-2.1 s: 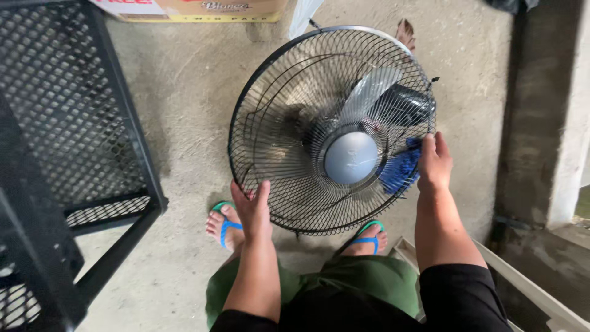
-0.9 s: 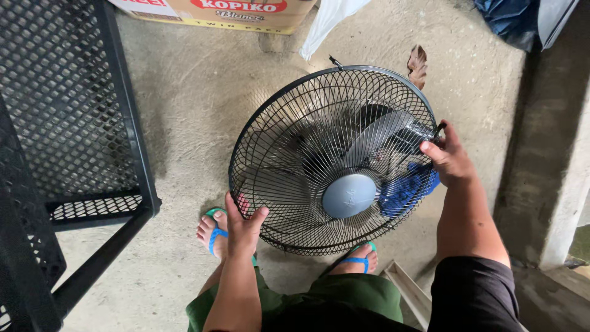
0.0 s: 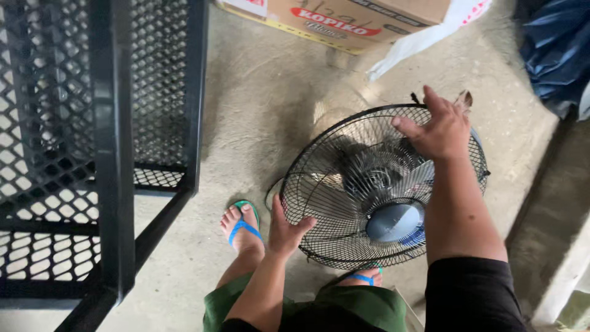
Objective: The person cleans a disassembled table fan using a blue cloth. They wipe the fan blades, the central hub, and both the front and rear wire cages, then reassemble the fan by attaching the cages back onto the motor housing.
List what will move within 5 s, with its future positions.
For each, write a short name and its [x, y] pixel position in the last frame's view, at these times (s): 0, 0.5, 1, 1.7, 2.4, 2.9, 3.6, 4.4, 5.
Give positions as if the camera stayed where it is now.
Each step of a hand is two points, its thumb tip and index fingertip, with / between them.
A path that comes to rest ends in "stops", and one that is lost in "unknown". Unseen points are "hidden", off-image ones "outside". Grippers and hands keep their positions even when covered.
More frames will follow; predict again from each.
black table fan with wire cage: [383, 186] [374, 184] [377, 177] [372, 172] [376, 173] [375, 169] [384, 172] [384, 171] [377, 163]
left hand: [315, 220]/[278, 191] [313, 217]/[274, 192] [307, 208]/[270, 187] [303, 208]/[262, 181] [312, 209]/[273, 182] [306, 197]/[276, 172] [305, 197]/[272, 171] [309, 198]/[280, 170] [297, 190]/[274, 166]
right hand: [390, 120]/[422, 90] [383, 119]/[406, 92] [459, 220]/[467, 217] [427, 250]/[402, 235] [425, 244]/[397, 227] [380, 260]/[351, 251] [309, 271]/[319, 260] [306, 256]/[314, 251] [416, 289]/[424, 290]

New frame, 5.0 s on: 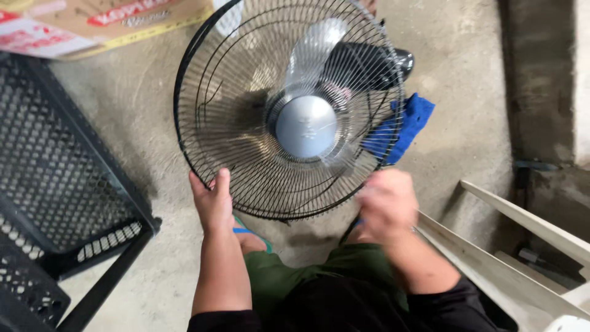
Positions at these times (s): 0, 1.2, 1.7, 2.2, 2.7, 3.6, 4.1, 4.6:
black table fan with wire cage: [290, 105] [288, 107] [274, 116] [275, 115] [289, 115] [295, 116] stops
blue cloth: [399, 128] [399, 128] [399, 128] [405, 130] [458, 126] [316, 119] [305, 132] [299, 134]
left hand: [223, 170]/[201, 162] [220, 174]/[198, 164] [209, 186]/[188, 177] [210, 181]/[188, 170] [230, 181]/[202, 183] [262, 178]/[225, 177] stops
right hand: [364, 199]/[365, 196] [432, 140]/[435, 135] [395, 143]/[408, 122] [392, 135]/[400, 125] [465, 143]/[513, 124] [321, 136]/[343, 109] [315, 154]/[309, 136] [305, 167]/[291, 143]

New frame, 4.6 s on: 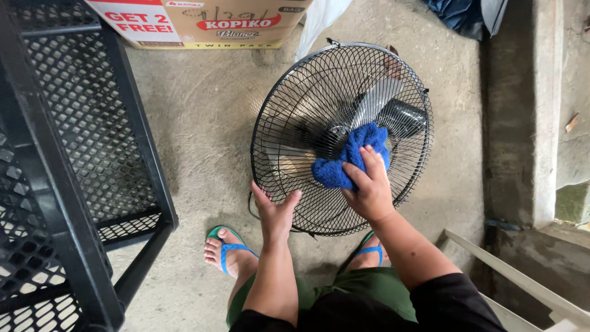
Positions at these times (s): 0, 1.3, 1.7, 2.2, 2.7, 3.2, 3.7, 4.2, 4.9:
blue cloth: [352, 156] [350, 156] [369, 145] [345, 149] [367, 164] [335, 138] [357, 167] [348, 135] [254, 126]
right hand: [345, 186]/[344, 163] [345, 177]/[347, 160] [370, 162]/[375, 142] [345, 172]/[343, 152] [370, 181]/[374, 161] [345, 158]/[340, 137] [357, 185]/[359, 168] [351, 149]/[358, 131] [248, 159]/[240, 148]

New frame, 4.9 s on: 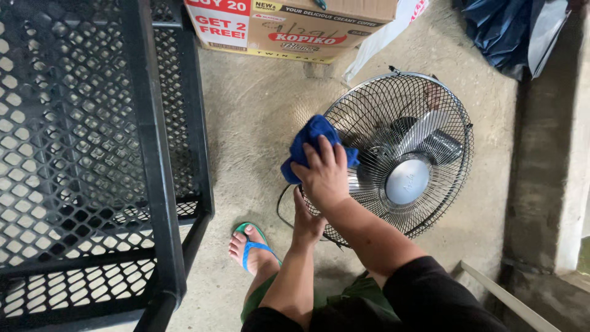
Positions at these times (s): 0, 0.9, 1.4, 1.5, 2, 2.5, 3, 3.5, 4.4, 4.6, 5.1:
black table fan with wire cage: [387, 159] [386, 173] [380, 170] [380, 171] [382, 175] [379, 172] [379, 182] [373, 175] [369, 173] stops
blue cloth: [313, 148] [349, 138] [371, 167] [390, 183] [363, 115] [395, 171] [421, 111] [412, 182] [438, 154] [407, 190] [461, 157]
left hand: [335, 210]/[296, 187] [333, 222]/[302, 193] [327, 222]/[291, 197] [327, 224]/[291, 198] [328, 227]/[295, 200] [325, 225]/[288, 201] [322, 234]/[287, 205] [317, 231]/[280, 204] [316, 228]/[281, 200] [312, 227]/[275, 199] [310, 231]/[278, 201]
right hand: [301, 177]/[294, 165] [339, 166]/[336, 145] [369, 191]/[374, 174] [378, 200]/[385, 184] [359, 128]/[367, 107] [388, 188]/[397, 174] [424, 115]/[438, 106] [403, 194]/[415, 184] [438, 167]/[445, 163] [394, 204]/[405, 194] [465, 156]/[460, 154]

